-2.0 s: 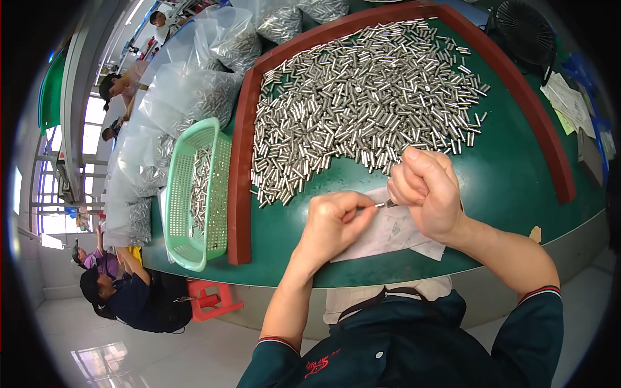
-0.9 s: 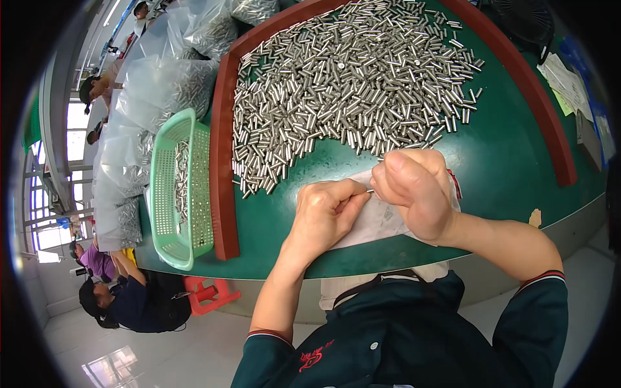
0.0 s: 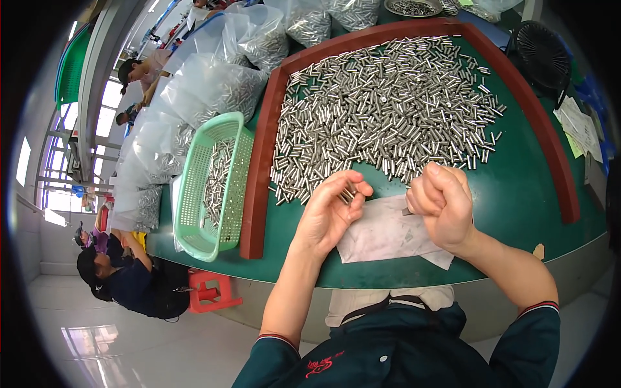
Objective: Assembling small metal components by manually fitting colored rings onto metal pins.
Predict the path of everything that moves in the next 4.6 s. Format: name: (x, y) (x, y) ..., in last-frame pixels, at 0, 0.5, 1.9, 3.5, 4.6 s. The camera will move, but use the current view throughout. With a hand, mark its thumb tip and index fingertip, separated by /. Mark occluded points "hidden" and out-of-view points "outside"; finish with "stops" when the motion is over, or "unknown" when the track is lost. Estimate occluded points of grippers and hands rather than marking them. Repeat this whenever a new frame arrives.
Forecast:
small silver metal pin: hidden hidden (394, 212) (395, 213) (352, 181)
left hand: (339, 177)/(355, 178) (353, 170)/(346, 162) (384, 217)/(381, 216) (385, 218)/(382, 217) (344, 183)/(354, 172)

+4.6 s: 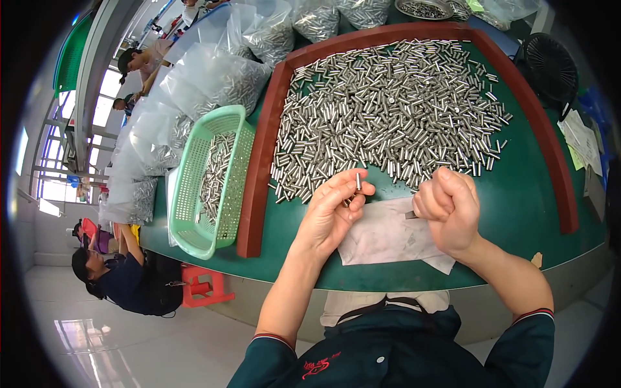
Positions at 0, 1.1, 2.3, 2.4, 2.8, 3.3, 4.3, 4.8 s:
small silver metal pin: hidden hidden (397, 213) (397, 213) (398, 213) (386, 199) hidden hidden
small silver metal pin: hidden hidden (407, 188) (407, 188) (407, 188) (407, 188) (404, 188) (401, 213)
left hand: (350, 183)/(359, 173) (395, 178)/(388, 177) (385, 217)/(384, 215) (385, 217)/(384, 216) (387, 217)/(385, 217) (379, 204)/(377, 204) (392, 193)/(390, 184) (387, 215)/(385, 212)
right hand: (440, 170)/(451, 209) (439, 167)/(452, 207) (444, 165)/(453, 202) (443, 165)/(453, 204) (428, 182)/(440, 217) (447, 172)/(455, 210) (444, 163)/(453, 204) (446, 167)/(454, 205)

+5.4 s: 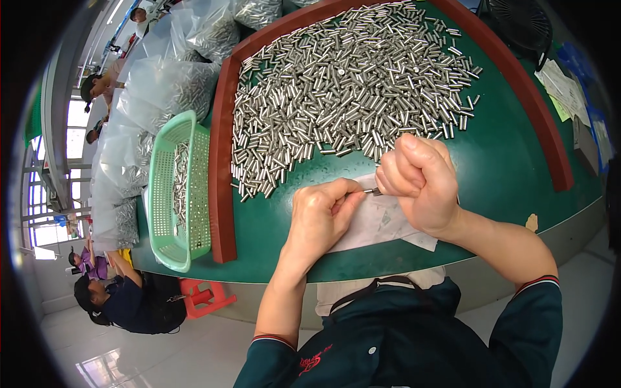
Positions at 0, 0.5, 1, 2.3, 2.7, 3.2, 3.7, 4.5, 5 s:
small silver metal pin: (367, 191) (367, 192) (353, 207) (323, 187) hidden hidden hidden hidden hidden
small silver metal pin: hidden hidden hidden hidden (342, 152) (364, 187) (365, 187) (365, 186) (341, 177)
left hand: (355, 197)/(351, 195) (355, 197)/(353, 194) (334, 181)/(335, 182) (312, 174)/(327, 187) (331, 159)/(330, 158) (354, 193)/(349, 191) (354, 194)/(351, 192) (354, 194)/(352, 191) (333, 184)/(330, 187)
right hand: (404, 139)/(423, 183) (384, 150)/(406, 190) (400, 142)/(422, 182) (400, 134)/(424, 176) stops

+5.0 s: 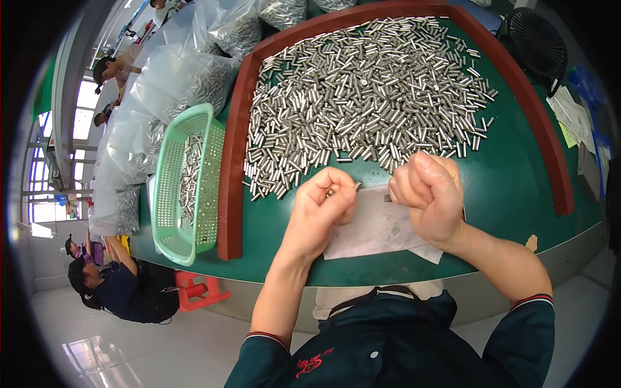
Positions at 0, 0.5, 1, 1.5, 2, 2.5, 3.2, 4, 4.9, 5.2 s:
small silver metal pin: (357, 186) (337, 174) (321, 186) hidden hidden hidden hidden hidden hidden hidden
small silver metal pin: hidden hidden hidden (342, 163) (376, 200) (376, 200) (376, 200) (339, 179) hidden hidden
left hand: (348, 193)/(345, 195) (328, 176)/(337, 165) (310, 164)/(324, 176) (339, 172)/(334, 166) (366, 205)/(363, 202) unknown

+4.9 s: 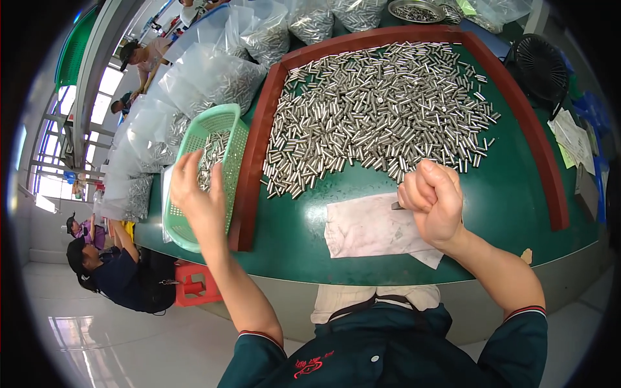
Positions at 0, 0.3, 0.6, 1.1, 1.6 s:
small dark metal hand tool: (396, 206) (398, 205) (400, 204) (400, 206) (393, 218)
left hand: (216, 165)/(206, 154) (368, 178)/(364, 171) (380, 172)/(377, 169) (372, 114)/(372, 109) outside/(384, 1)

